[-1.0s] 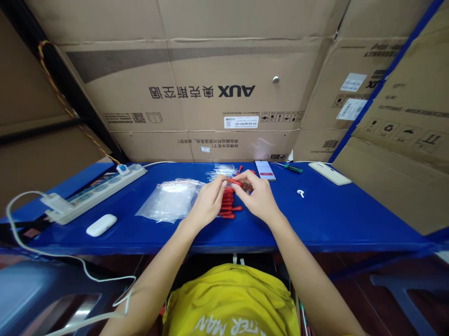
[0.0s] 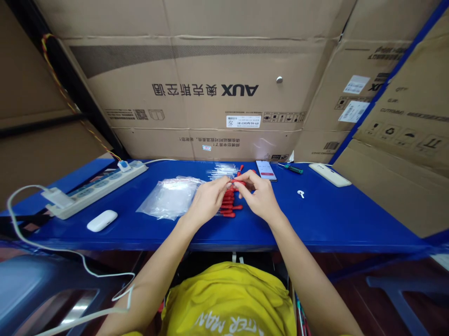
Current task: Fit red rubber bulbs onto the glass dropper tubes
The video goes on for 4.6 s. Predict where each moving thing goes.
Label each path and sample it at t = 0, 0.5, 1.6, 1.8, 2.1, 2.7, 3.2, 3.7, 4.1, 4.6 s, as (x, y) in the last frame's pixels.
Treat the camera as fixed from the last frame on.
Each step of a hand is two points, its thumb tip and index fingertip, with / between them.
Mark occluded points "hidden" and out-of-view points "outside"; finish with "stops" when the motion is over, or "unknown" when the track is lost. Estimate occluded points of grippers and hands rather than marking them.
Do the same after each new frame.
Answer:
right hand: (235, 184)/(236, 184) (235, 185)/(235, 185) (240, 182)/(244, 182) (239, 182)/(245, 184) (239, 181)/(244, 184) (238, 182)/(244, 185) (236, 183)/(242, 186) (242, 179)/(242, 177) (242, 179)/(245, 182) (241, 180)/(245, 183)

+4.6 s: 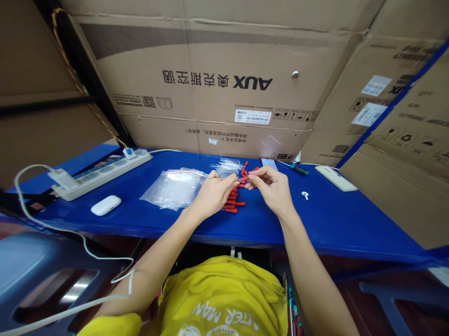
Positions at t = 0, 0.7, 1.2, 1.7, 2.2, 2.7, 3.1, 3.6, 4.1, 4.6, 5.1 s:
red rubber bulb: (245, 179) (243, 178) (246, 176) (243, 178) (242, 177) (232, 181) stops
clear glass dropper tube: (236, 182) (235, 181) (237, 179) (236, 180) (234, 177) (220, 182) (222, 181) (222, 181) (222, 181) hidden hidden
left hand: (237, 182)/(234, 189) (236, 181)/(233, 189) (239, 180)/(235, 189) (237, 181)/(234, 190) (237, 179)/(235, 184) (216, 169)/(219, 168) (219, 178)/(222, 180) (221, 176)/(224, 177) (218, 173)/(220, 170) (222, 182)/(224, 182) (222, 183)/(224, 186)
right hand: (248, 175)/(251, 179) (245, 175)/(248, 179) (249, 173)/(252, 176) (246, 175)/(250, 179) (243, 177)/(245, 175) (237, 179)/(235, 179) (240, 170)/(237, 173) (240, 176)/(236, 177) (231, 178)/(230, 180) (240, 179)/(235, 181) (244, 181)/(239, 181)

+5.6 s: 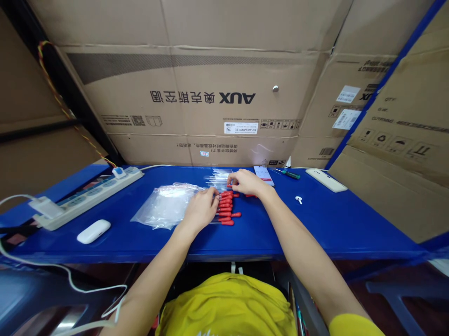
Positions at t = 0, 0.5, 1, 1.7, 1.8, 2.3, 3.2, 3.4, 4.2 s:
left hand: (217, 196)/(219, 196) (219, 195)/(221, 197) (222, 194)/(222, 191) (230, 204)/(227, 195) (230, 204)/(227, 195) (230, 204)/(227, 193) (229, 193)/(233, 189) (229, 194)/(232, 197) (225, 189)/(229, 194)
right hand: (234, 187)/(227, 186) (226, 188)/(223, 190) (229, 187)/(227, 188) (230, 187)/(228, 185) (230, 186)/(228, 185) (229, 187)/(227, 186) (237, 189)/(236, 190) stops

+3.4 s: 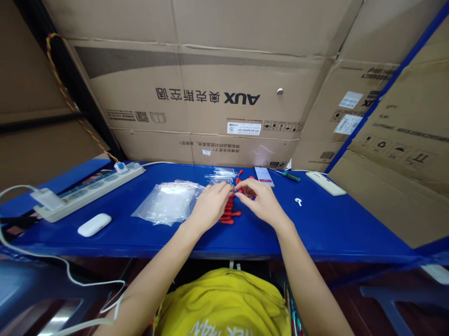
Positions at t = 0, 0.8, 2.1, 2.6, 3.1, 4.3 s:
left hand: (230, 193)/(233, 196) (227, 187)/(230, 192) (228, 191)/(233, 195) (229, 191)/(233, 195) (230, 192)/(234, 196) (230, 193)/(227, 203)

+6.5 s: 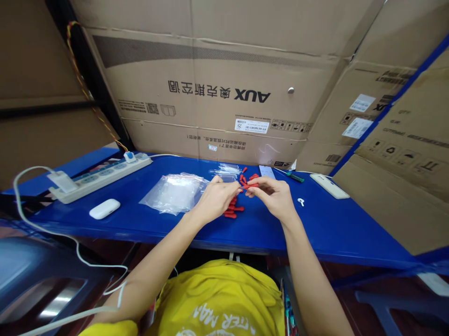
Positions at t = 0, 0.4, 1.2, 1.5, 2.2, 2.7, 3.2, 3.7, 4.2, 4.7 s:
red rubber bulb: (248, 187) (248, 189) (249, 186) (249, 187) (250, 187) (249, 185) (233, 163) (222, 175) (225, 178) (225, 177)
clear glass dropper tube: (239, 189) (240, 189) (239, 188) (240, 188) (240, 189) (239, 188) (233, 181) (230, 184) stops
left hand: (240, 191)/(234, 199) (242, 192)/(235, 200) (240, 190)/(237, 198) (241, 192)/(238, 200) (240, 192)/(238, 201) (241, 191)/(239, 199) (235, 174)/(247, 177) (221, 168)/(222, 175) (229, 173)/(229, 178) (227, 172)/(230, 176)
right hand: (249, 189)/(248, 186) (251, 189)/(254, 189) (250, 187)/(250, 180) (250, 186)/(250, 186) (248, 187)/(249, 188) (243, 187)/(244, 187) (232, 186)/(231, 199) (233, 188)/(228, 190) (236, 187)/(235, 195) (232, 185)/(233, 197)

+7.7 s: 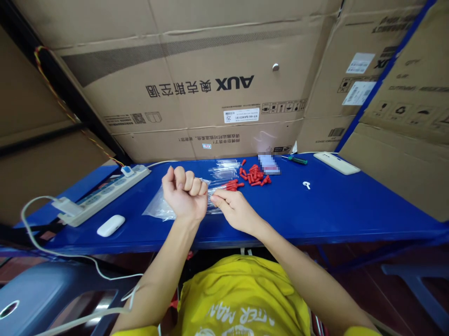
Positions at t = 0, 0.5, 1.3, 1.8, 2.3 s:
red rubber bulb: hidden hidden (217, 177) (220, 173) (241, 180)
clear glass dropper tube: (211, 194) (212, 197) (228, 182) (231, 178) (252, 172)
left hand: (170, 164)/(178, 189) (179, 161)/(186, 190) (216, 166)/(216, 177) (219, 171)/(219, 169) (242, 187)/(243, 194)
right hand: (210, 197)/(221, 209) (210, 199)/(211, 208) (228, 185)/(231, 193) (234, 183)/(233, 183) (262, 157)/(253, 169)

